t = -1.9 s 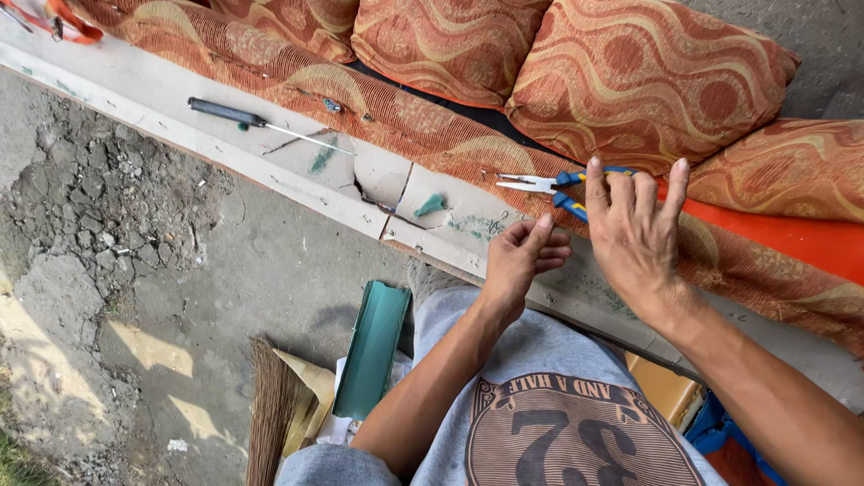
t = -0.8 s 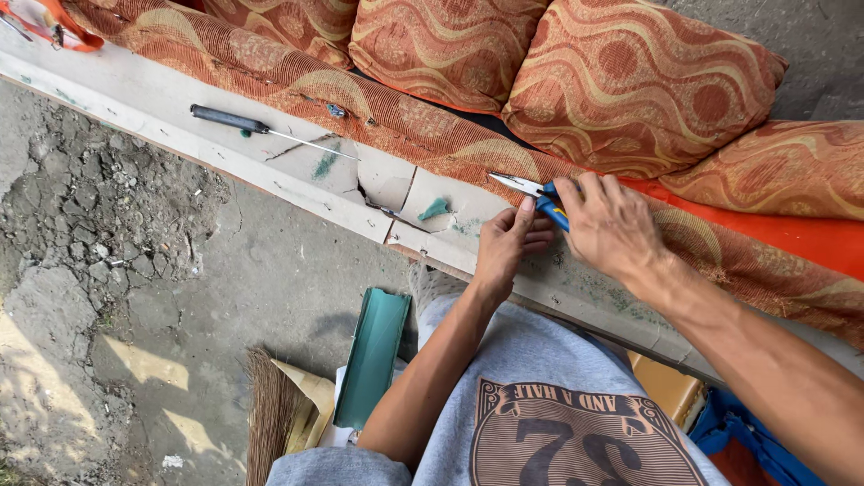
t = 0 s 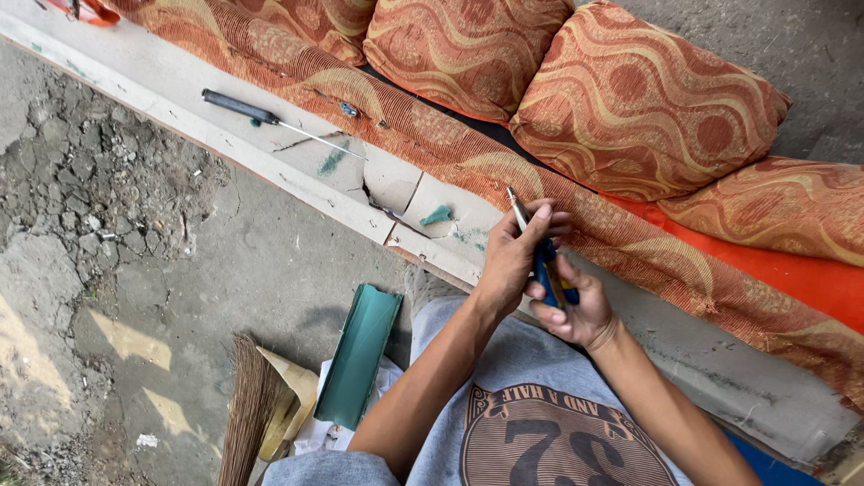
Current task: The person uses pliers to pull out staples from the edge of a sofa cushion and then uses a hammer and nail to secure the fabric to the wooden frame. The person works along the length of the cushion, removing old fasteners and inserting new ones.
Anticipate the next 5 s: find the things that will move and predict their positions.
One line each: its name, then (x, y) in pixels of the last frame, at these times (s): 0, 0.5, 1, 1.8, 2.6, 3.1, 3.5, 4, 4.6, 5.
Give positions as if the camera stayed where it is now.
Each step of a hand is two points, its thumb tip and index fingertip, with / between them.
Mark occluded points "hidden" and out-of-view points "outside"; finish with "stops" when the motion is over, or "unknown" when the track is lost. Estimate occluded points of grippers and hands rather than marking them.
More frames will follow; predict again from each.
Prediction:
blue and yellow needle-nose pliers: (539, 251) (564, 264) (572, 243) (480, 175) (430, 180) (445, 211) (466, 154) (458, 178) (453, 164) (454, 168)
left hand: (542, 212)/(554, 205) (470, 191)/(486, 196) (494, 193)/(484, 199) (409, 218)/(413, 208) (398, 187)/(410, 191) (366, 157)/(380, 156) (268, 246)/(271, 241) (455, 166)/(470, 179) (450, 162)/(462, 170) (439, 166)/(452, 179)
right hand: (567, 253)/(534, 265) (571, 290)/(579, 311) (571, 272)/(577, 258) (512, 191)/(510, 153) (442, 185)/(425, 213) (456, 229)/(468, 243) (497, 159)/(486, 119) (491, 184)/(477, 150) (467, 188)/(461, 149) (468, 204)/(474, 163)

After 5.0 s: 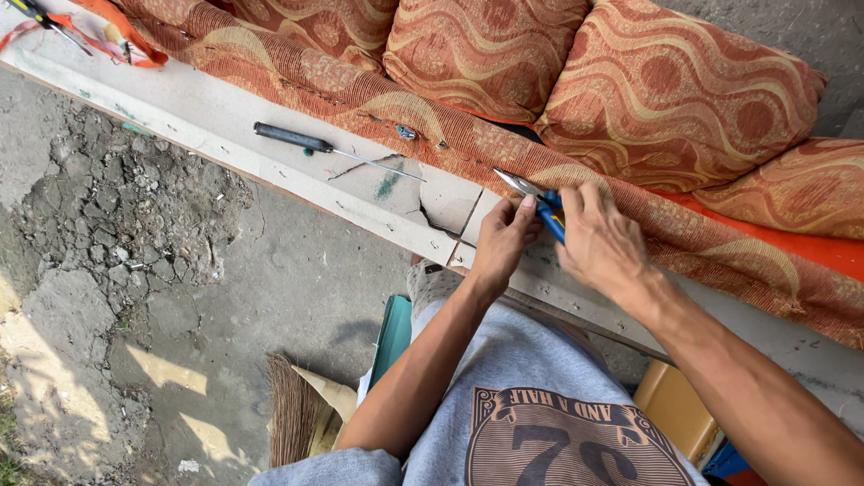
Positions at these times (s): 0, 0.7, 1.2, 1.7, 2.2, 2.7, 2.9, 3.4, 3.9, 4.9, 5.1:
blue and yellow needle-nose pliers: (544, 200) (544, 251) (555, 181) (548, 181) (535, 188) (531, 239) (540, 237) (558, 168) (535, 158) (481, 223) (483, 227)
left hand: (528, 198)/(538, 209) (465, 196)/(492, 203) (415, 215)/(423, 206) (519, 233)/(527, 229) (510, 231)/(521, 229) (493, 194)/(509, 191) (478, 178)/(494, 181) (483, 159)/(475, 156) (315, 198)/(313, 197) (440, 199)/(448, 187) (435, 185)/(449, 179)
right hand: (565, 237)/(568, 193) (575, 286)/(561, 235) (595, 195)/(589, 155) (586, 193)/(584, 153) (565, 216)/(569, 184) (548, 268)/(534, 265) (561, 270)/(570, 264) (602, 191)/(591, 141) (580, 166)/(575, 124) (507, 252)/(480, 248) (498, 268)/(499, 258)

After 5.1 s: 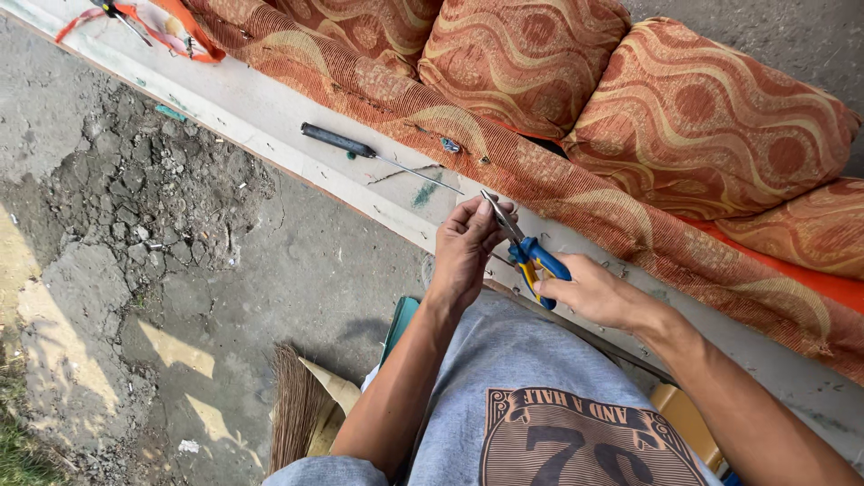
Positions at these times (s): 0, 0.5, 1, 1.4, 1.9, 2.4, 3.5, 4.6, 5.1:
blue and yellow needle-nose pliers: (522, 248) (543, 178) (517, 173) (502, 176) (505, 185) (433, 221) (470, 151) (421, 170) (333, 56)
small blue-white stapled scrap: (450, 146) (450, 146) (450, 146) (450, 146) (450, 146) (450, 146) (450, 146) (436, 143) (467, 60)
left hand: (482, 206)/(495, 200) (304, 177)/(306, 170) (245, 257)/(251, 259) (268, 214)/(277, 215) (268, 229)/(273, 229) (342, 192)/(357, 176) (241, 155)/(253, 158) (263, 195)/(272, 197) (364, 133)/(375, 137)
right hand: (535, 290)/(535, 279) (579, 210)/(586, 161) (557, 200)/(567, 159) (534, 206)/(544, 169) (525, 215)/(534, 196) (443, 257)/(425, 242) (508, 172)/(506, 137) (426, 191)/(403, 181) (354, 114)/(316, 79)

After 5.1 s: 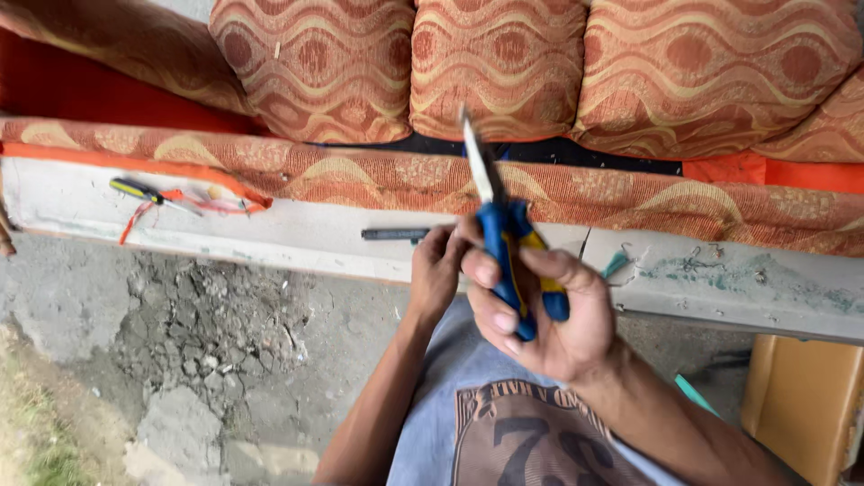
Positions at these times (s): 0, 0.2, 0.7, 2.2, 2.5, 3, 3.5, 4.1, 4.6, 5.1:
blue and yellow needle-nose pliers: (499, 216) (558, 169) (572, 217) (530, 290) (537, 288) (546, 230) (522, 206) (515, 233) (606, 271) (616, 287)
small blue-white stapled scrap: (522, 129) (533, 83) hidden hidden hidden hidden hidden hidden hidden hidden
left hand: (464, 233)/(470, 230) (492, 227)/(484, 219) (483, 201)/(484, 195) (478, 245)/(481, 232) (486, 252)/(496, 237) (319, 244)/(324, 239) (295, 337)/(298, 335) (346, 335)/(344, 326) (502, 229)/(513, 227) (522, 206)/(532, 220)
right hand: (544, 261)/(487, 239) (550, 207)/(538, 182) (612, 242)/(606, 196) (546, 322)/(523, 306) (545, 322)/(546, 324) (582, 255)/(573, 203) (558, 206)/(554, 182) (532, 245)/(515, 265) (597, 309)/(579, 285) (607, 319)/(591, 311)

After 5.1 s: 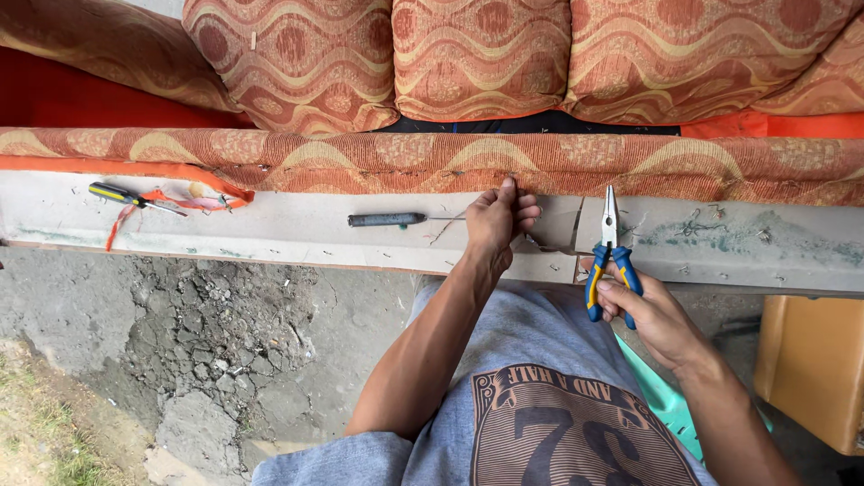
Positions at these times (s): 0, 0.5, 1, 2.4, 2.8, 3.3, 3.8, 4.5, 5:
blue and yellow needle-nose pliers: (610, 251) (602, 238) (539, 206) (477, 222) (471, 182) (464, 169) (462, 177) (458, 216) (460, 251)
left hand: (508, 176)/(520, 190) (510, 176)/(520, 194) (432, 206)/(426, 217) (430, 266)/(430, 264) (432, 261)/(432, 257) (456, 168)/(473, 180) (452, 179)/(479, 195) (419, 228)/(434, 225) (410, 223)/(430, 214)
right hand: (602, 285)/(586, 279) (594, 272)/(576, 255) (566, 236)/(563, 189) (481, 246)/(478, 251) (519, 180)/(497, 141) (501, 176)/(488, 133) (486, 179)/(481, 152) (466, 250)/(456, 247) (482, 276)/(484, 264)

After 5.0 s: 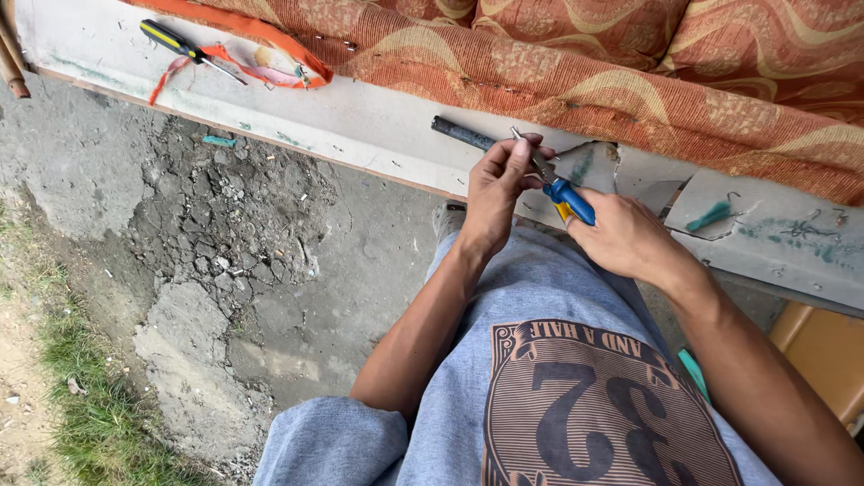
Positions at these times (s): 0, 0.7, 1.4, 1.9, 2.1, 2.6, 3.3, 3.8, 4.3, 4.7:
blue and yellow needle-nose pliers: (556, 188) (653, 152) (741, 112) (553, 136) (545, 135) (502, 156) (492, 152) (495, 153) (506, 147) (491, 169)
left hand: (517, 141)/(537, 138) (331, 192)/(323, 181) (263, 87)/(241, 75) (409, 104)/(410, 81) (451, 132)/(460, 98) (463, 142)/(467, 126) (485, 131)/(480, 143) (496, 118)/(509, 133) (519, 119)/(512, 136) (486, 96)/(505, 113)
right hand: (574, 219)/(578, 207) (656, 179)/(656, 153) (708, 144)/(736, 133) (551, 165)/(568, 137) (546, 155)/(549, 132) (500, 182)/(481, 174) (491, 165)/(469, 167) (506, 162)/(488, 173) (533, 167)/(485, 164) (491, 202)/(471, 196)

